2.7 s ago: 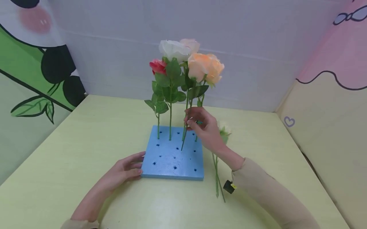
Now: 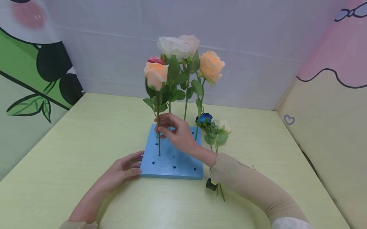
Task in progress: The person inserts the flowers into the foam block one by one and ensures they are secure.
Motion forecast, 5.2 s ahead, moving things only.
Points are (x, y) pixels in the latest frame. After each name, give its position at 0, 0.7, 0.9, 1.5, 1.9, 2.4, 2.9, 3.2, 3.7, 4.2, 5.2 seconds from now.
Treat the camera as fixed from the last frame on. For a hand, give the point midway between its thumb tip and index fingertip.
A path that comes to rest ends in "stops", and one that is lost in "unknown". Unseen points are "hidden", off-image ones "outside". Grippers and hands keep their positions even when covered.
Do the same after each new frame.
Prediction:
right hand: (152, 124) (153, 127) (153, 127) (153, 128) (155, 127) (164, 130) (184, 135) (194, 136) (207, 139) (212, 143) (211, 153)

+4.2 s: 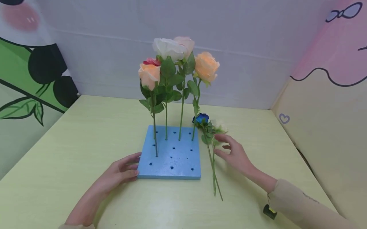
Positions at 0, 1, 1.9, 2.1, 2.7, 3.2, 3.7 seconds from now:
cream rose: (214, 147) (214, 147) (217, 141) (217, 139) (227, 119) (230, 107) (226, 100)
right hand: (209, 142) (208, 153) (213, 146) (213, 145) (220, 131) (221, 123) (214, 117)

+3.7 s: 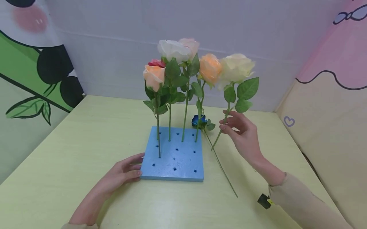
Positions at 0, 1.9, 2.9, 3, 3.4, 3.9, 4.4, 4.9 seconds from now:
cream rose: (230, 102) (177, 113) (174, 118) stops
right hand: (218, 119) (172, 129) (169, 135) (169, 135) (168, 137) (168, 136) stops

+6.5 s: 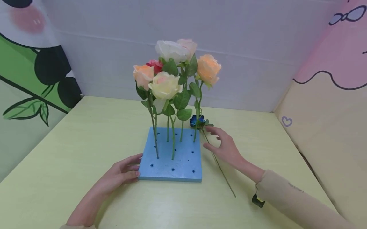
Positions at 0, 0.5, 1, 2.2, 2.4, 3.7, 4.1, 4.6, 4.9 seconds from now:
blue rose: (207, 139) (207, 139) (207, 139) (205, 139) (205, 138) (225, 101) (222, 98) (199, 102) (193, 106)
right hand: (199, 135) (203, 140) (203, 143) (204, 149) (205, 148) (219, 119) (215, 115) (196, 118) (192, 120)

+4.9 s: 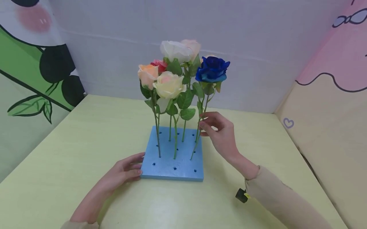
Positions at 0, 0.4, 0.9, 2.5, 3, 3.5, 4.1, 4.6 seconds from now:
blue rose: (206, 102) (204, 104) (202, 106) (201, 108) (200, 110) (200, 112) (197, 112) hidden
right hand: (195, 120) (193, 122) (191, 123) (190, 125) (189, 127) stops

